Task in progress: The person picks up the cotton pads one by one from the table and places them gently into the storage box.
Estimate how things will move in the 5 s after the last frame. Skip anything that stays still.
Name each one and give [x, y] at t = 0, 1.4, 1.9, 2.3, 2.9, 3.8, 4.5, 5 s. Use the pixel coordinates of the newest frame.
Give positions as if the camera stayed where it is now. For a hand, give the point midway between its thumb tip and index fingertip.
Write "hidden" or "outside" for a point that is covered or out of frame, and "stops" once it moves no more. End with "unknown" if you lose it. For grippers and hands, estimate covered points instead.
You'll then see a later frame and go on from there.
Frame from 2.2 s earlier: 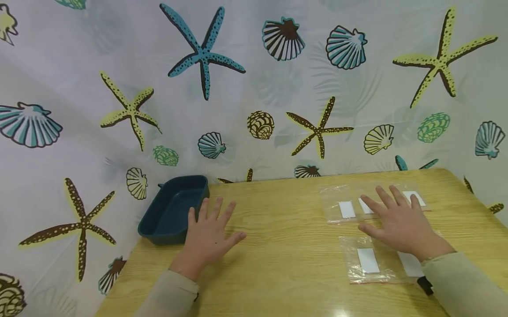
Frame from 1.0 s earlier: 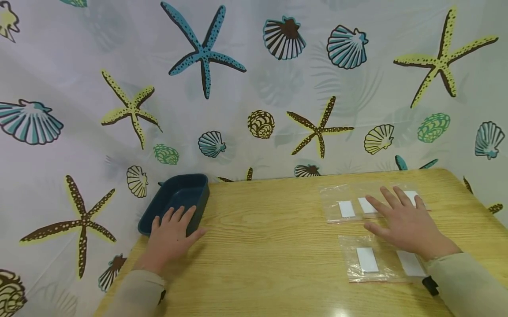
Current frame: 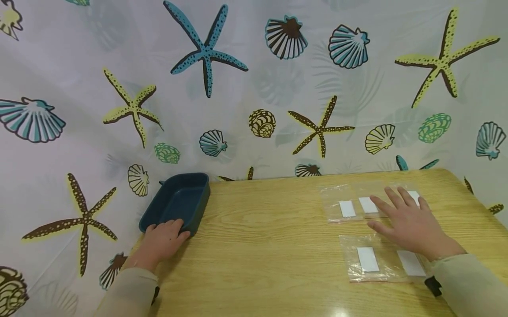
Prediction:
dark blue storage box: [176, 204] [193, 207] [214, 209] [235, 210] [264, 213] [305, 221] [307, 224] [307, 224]
left hand: [181, 220] [200, 226] [221, 233] [238, 237] [270, 240] [310, 246] [298, 223] [268, 207]

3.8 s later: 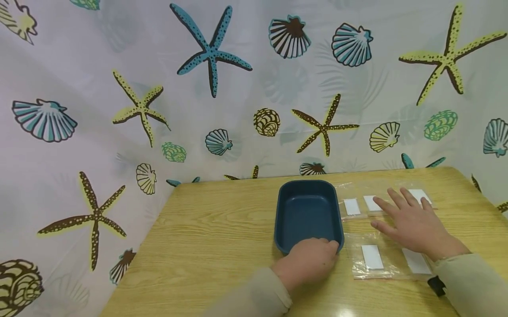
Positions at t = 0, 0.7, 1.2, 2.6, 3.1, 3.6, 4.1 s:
left hand: [314, 244] [302, 221] [272, 205] [265, 207] stops

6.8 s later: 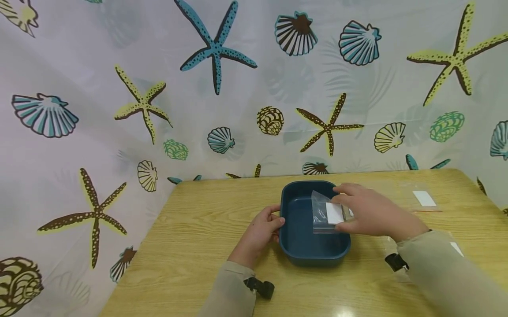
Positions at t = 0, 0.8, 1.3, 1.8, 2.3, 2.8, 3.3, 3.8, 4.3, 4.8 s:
cotton pad in clear bag: [333, 213] [317, 231] stops
cotton pad in clear bag: [354, 204] [354, 204] [354, 204] [354, 204] [354, 204] [354, 205] [354, 205] [356, 206] [363, 200] [364, 192]
right hand: [312, 209] [302, 208] [324, 197] [338, 194] [332, 201] [330, 204] [331, 206] [332, 206] [340, 200] [342, 195]

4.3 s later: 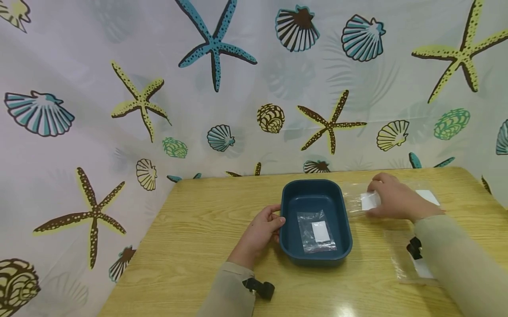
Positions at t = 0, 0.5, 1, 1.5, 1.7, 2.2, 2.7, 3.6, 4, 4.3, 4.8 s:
cotton pad in clear bag: [365, 200] [366, 192] [337, 201] [324, 211] [320, 214] [318, 215] [315, 232] stops
right hand: [341, 200] [343, 194] [321, 203] [309, 210] [306, 212] [303, 213] [302, 213] [326, 213] [354, 226] [380, 243] [387, 253]

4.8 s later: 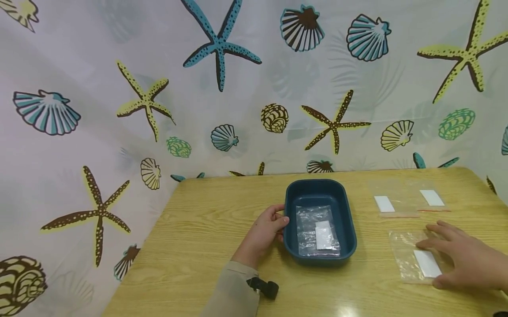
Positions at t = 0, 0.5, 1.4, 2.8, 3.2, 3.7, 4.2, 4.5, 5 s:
cotton pad in clear bag: [422, 261] [422, 259] [417, 259] [407, 250] [404, 249] [383, 221] [342, 215] [328, 223] [323, 235]
right hand: [391, 254] [389, 254] [385, 253] [380, 244] [377, 236] [363, 211] [328, 204] [313, 211] [315, 208]

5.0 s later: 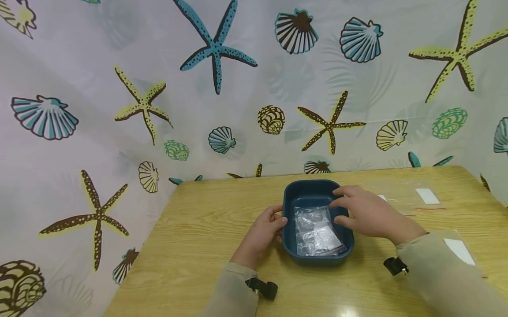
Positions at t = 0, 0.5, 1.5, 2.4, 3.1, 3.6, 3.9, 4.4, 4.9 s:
cotton pad in clear bag: [383, 196] [383, 196] [383, 196] [380, 201] [379, 203] [375, 200] [368, 199] [343, 203] [323, 213]
right hand: [312, 208] [331, 202] [354, 198] [353, 200] [350, 203] [347, 200] [341, 199] [322, 202] [303, 213]

